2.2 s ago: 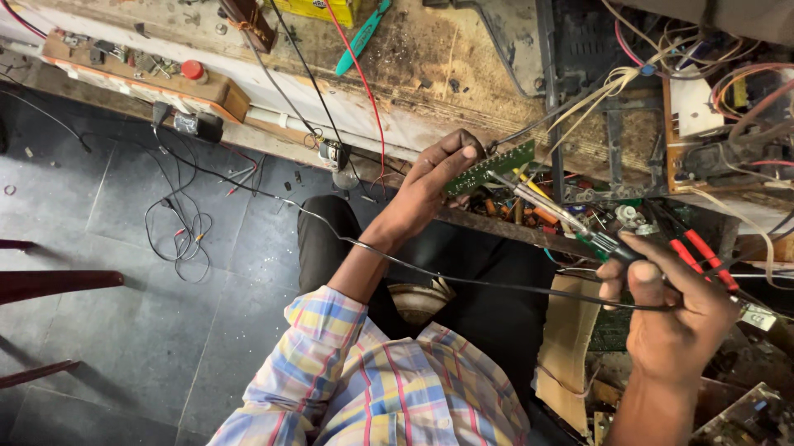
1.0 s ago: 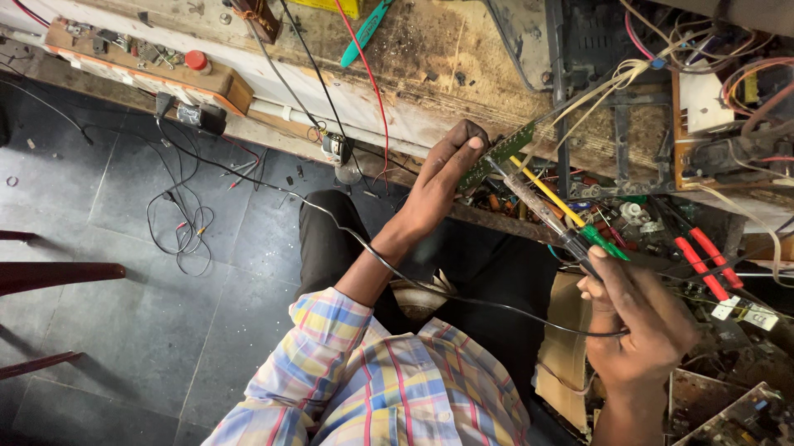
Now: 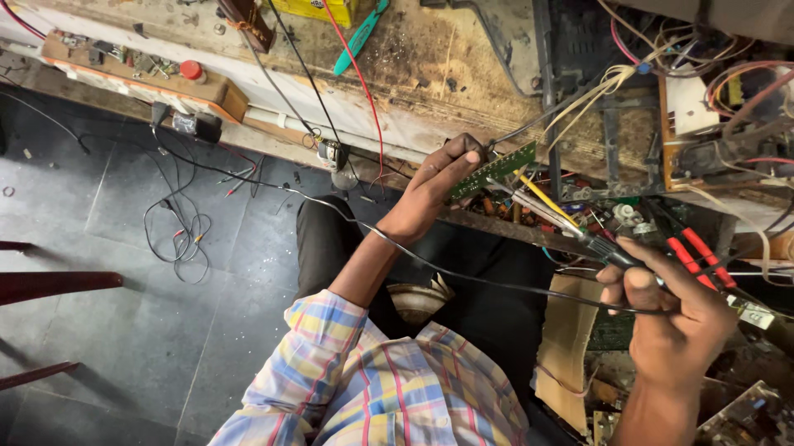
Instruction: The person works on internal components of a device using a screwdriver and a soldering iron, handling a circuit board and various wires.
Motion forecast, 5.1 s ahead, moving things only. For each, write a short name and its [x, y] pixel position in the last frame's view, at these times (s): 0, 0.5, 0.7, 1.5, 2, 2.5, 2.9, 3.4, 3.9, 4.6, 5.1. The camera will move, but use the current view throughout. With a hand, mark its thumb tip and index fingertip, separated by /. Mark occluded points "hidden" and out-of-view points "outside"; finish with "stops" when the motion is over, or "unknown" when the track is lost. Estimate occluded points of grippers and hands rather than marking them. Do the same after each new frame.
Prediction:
left hand: [474, 157]/[481, 165] [479, 160]/[481, 171] [479, 158]/[480, 172] [477, 160]/[490, 158] [480, 161]/[490, 169] [477, 162]/[491, 164] [471, 166]/[480, 145] [474, 157]/[484, 159] [474, 163]/[491, 146] [481, 162]/[494, 159] [468, 164]/[470, 170]
right hand: [633, 270]/[631, 247] [631, 268]/[624, 243] [635, 268]/[629, 243] [638, 266]/[626, 242] [640, 270]/[628, 244] [637, 268]/[626, 243] [630, 263]/[628, 241] [644, 254]/[629, 232] [644, 260]/[631, 237] [648, 257]/[631, 236] [616, 259]/[618, 243]

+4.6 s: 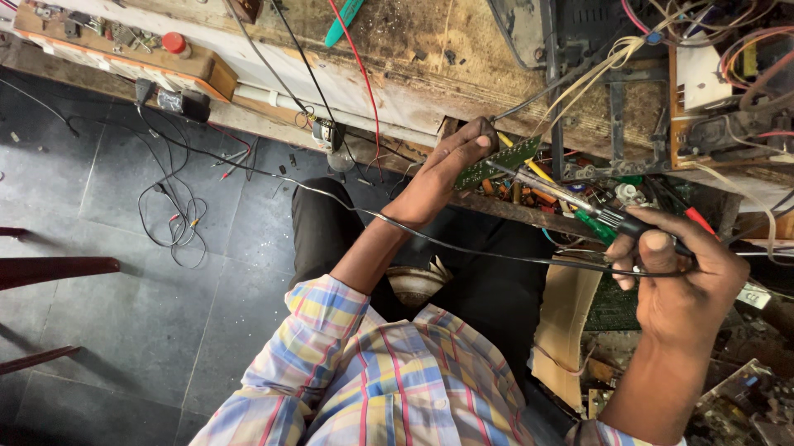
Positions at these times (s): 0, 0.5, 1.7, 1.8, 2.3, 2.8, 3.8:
small green circuit board: [498, 162] [490, 160] [495, 160] [493, 154] [490, 152] [477, 145] [456, 142]
black-handled soldering iron: [595, 213] [578, 210] [580, 203] [579, 198] [578, 200] [596, 196] [723, 326]
left hand: [481, 145]/[494, 142] [467, 146]/[469, 152] [461, 143]/[463, 157] [458, 140]/[460, 155] [459, 140]/[467, 144] [447, 139]/[460, 141] [431, 153]/[449, 153]
right hand: [651, 241]/[634, 220] [618, 243]/[621, 227] [616, 229]/[617, 216] [615, 229]/[615, 216] [613, 230]/[614, 212] [623, 241]/[626, 210] [780, 384]/[761, 361]

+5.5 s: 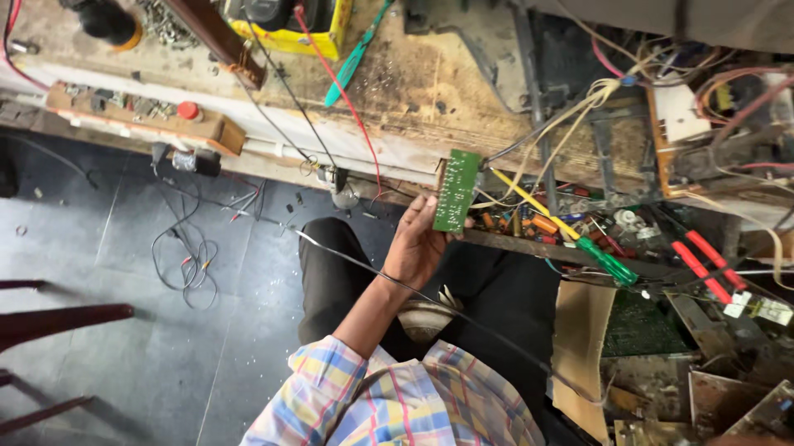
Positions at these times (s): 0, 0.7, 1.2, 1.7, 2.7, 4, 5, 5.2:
left hand: [430, 199]/[448, 195] [428, 206]/[443, 209] [427, 207]/[443, 209] [428, 205]/[444, 210] [425, 205]/[441, 213] [424, 203]/[445, 210] stops

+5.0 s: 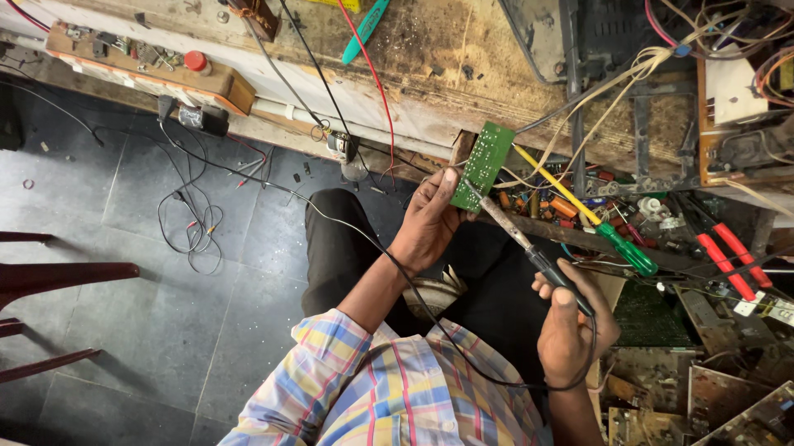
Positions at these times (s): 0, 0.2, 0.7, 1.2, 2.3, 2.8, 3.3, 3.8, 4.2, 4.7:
small green circuit board: [483, 166] [482, 165] [482, 165] [482, 167] [474, 160] [464, 154] [461, 160] stops
black-handled soldering iron: [531, 250] [533, 251] [535, 251] [538, 253] [561, 233] [539, 186] [515, 235] stops
left hand: [447, 172]/[467, 180] [448, 172]/[468, 181] [449, 175]/[466, 181] [453, 176]/[464, 183] [439, 166]/[459, 166] [431, 161]/[446, 158] [430, 164]/[449, 161] stops
right hand: [565, 291]/[563, 262] [565, 290]/[565, 262] [569, 290]/[567, 263] [572, 292]/[570, 265] [581, 282]/[586, 248] [528, 235]/[546, 210] [545, 276]/[548, 247] stops

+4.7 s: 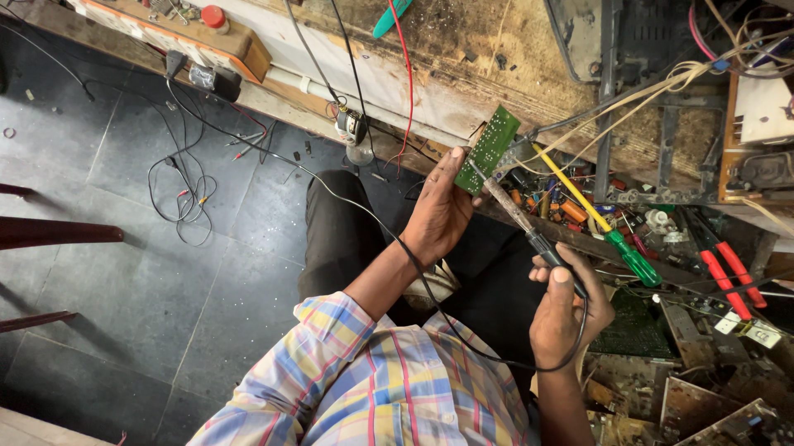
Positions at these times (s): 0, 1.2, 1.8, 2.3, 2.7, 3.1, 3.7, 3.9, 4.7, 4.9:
small green circuit board: [488, 150] [489, 148] [489, 150] [492, 168] [492, 168] [492, 168] [489, 171] [495, 175] [519, 180] [526, 183]
black-handled soldering iron: [532, 234] [537, 234] [543, 237] [569, 237] [570, 234] [557, 225] [560, 222] [560, 219] [543, 171] [581, 161]
left hand: [455, 152]/[473, 157] [455, 149]/[469, 155] [452, 151]/[468, 153] [439, 113]/[431, 115] [429, 56]/[429, 33] [421, 115]/[425, 112] [472, 188]/[462, 171] [479, 188]/[470, 172] [489, 186]/[500, 175] [507, 203]/[512, 182]
right hand: [559, 270]/[560, 246] [563, 269]/[563, 247] [571, 274]/[572, 250] [597, 279]/[593, 257] [591, 278]/[595, 250] [572, 272]/[579, 243] [556, 269]/[574, 246] [551, 265]/[571, 247] [504, 230]/[536, 210] [531, 224]/[569, 200]

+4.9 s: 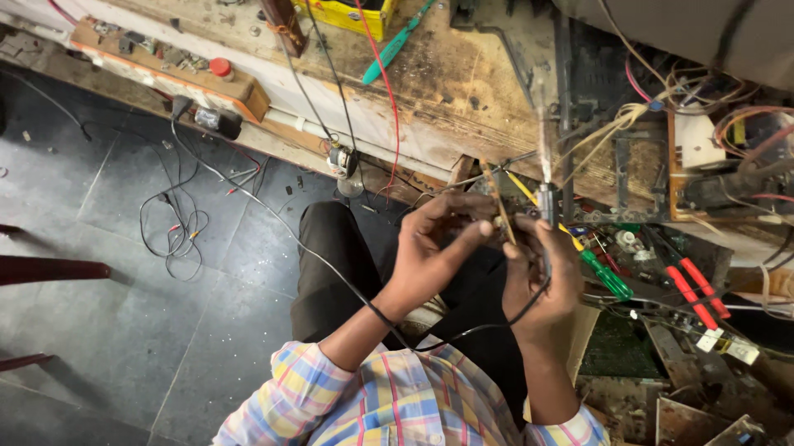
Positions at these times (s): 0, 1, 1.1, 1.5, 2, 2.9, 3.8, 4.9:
small green circuit board: [499, 206] [482, 189] [483, 185] [480, 174] stops
black-handled soldering iron: [547, 187] [527, 172] [534, 180] [571, 238] [537, 250] [526, 251] [528, 246] [531, 246]
left hand: [486, 226]/[490, 208] [460, 208]/[477, 188] [450, 195]/[471, 181] [441, 184]/[468, 169] [444, 185]/[469, 173] [447, 187]/[471, 174] [448, 184]/[465, 171] [447, 180]/[473, 166]
right hand: [510, 245]/[540, 221] [494, 224]/[519, 202] [515, 236]/[532, 208] [589, 304]/[602, 264] [563, 289]/[566, 267] [545, 289]/[556, 264] [551, 286]/[559, 258] [558, 289]/[561, 261]

